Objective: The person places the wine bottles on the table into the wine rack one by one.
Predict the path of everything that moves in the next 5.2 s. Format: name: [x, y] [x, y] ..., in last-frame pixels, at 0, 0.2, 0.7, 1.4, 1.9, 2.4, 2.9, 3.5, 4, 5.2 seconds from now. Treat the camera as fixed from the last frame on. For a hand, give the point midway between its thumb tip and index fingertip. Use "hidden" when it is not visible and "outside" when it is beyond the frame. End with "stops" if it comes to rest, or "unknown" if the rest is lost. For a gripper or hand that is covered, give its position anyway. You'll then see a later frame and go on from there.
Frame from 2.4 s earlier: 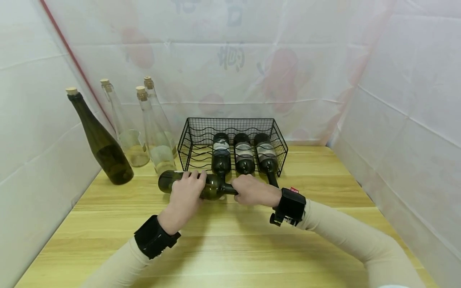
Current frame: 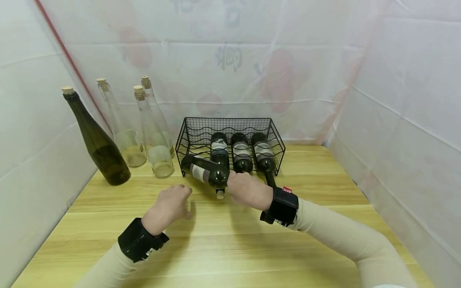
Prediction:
dark wine bottle with label: [210, 173] [209, 173] [204, 177] [202, 181] [202, 181] [201, 183] [199, 182] [197, 172] [196, 167] [195, 161]
left hand: [191, 211] [191, 211] [190, 211] [189, 212] [190, 211] [189, 212] [188, 213] [186, 212] [186, 210] [180, 202]
right hand: [234, 183] [232, 186] [222, 203] [216, 220] [214, 214] [211, 214] [202, 220] [197, 209] [194, 197] [190, 188]

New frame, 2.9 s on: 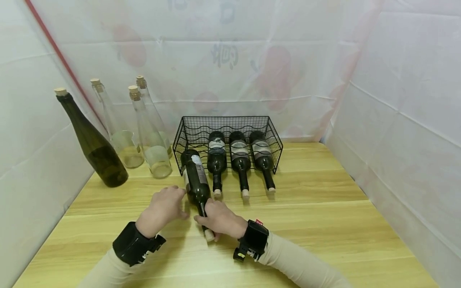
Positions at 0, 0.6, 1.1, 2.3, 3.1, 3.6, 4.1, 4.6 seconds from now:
dark wine bottle with label: [197, 182] [194, 173] [194, 167] [193, 161] stops
left hand: [186, 213] [184, 212] [184, 211] [178, 203] [174, 198] stops
right hand: [200, 220] [195, 209] [192, 197] [188, 188] [188, 186] [192, 194] stops

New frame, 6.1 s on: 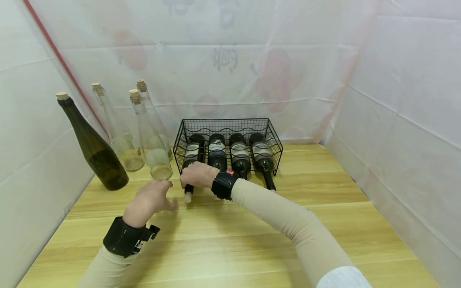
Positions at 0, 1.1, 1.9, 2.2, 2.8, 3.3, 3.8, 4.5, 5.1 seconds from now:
clear corked glass bottle: [153, 143] [153, 143] [153, 143] [153, 143] [153, 143] [153, 143] [153, 143] [155, 149] [171, 160]
left hand: [176, 199] [174, 199] [170, 196] [165, 191] [151, 166] [154, 156] [158, 157] [160, 164] [164, 172]
right hand: [190, 189] [187, 188] [187, 189] [188, 185] [197, 188] [202, 188] [204, 188] [206, 186] [212, 181]

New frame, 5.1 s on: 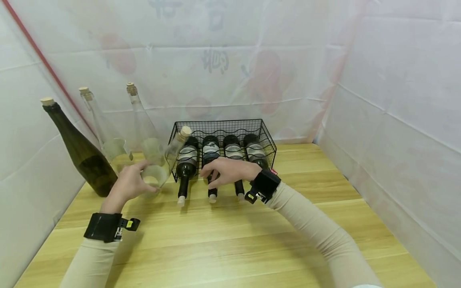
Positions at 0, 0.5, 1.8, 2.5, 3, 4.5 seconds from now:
clear corked glass bottle: [164, 164] [173, 166] [182, 173] [184, 175] [185, 172] [198, 161]
left hand: [157, 177] [157, 177] [161, 179] [167, 179] [168, 178] [180, 159]
right hand: [206, 184] [212, 171] [224, 178] [227, 179] [230, 178] [240, 170]

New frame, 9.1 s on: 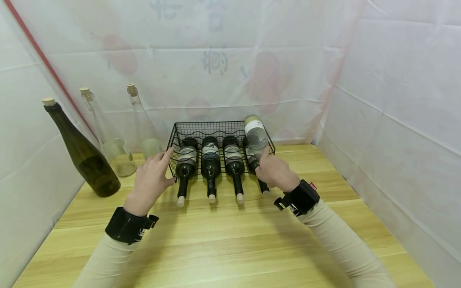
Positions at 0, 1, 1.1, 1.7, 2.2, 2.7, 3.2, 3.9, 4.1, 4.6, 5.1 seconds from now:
tall dark green corked bottle: [86, 155] [86, 155] [86, 155] [86, 155] [86, 155] [86, 155] [89, 156] [116, 157] [127, 159] [142, 163] [157, 170]
left hand: [174, 164] [147, 167] [135, 164] [81, 163] [86, 170] [94, 172] [99, 172] [114, 176] [119, 174] [129, 172] [139, 172]
right hand: [267, 157] [266, 154] [266, 154] [263, 150] [241, 164] [227, 190] [226, 196] [226, 197] [224, 198] [222, 191] [223, 187]

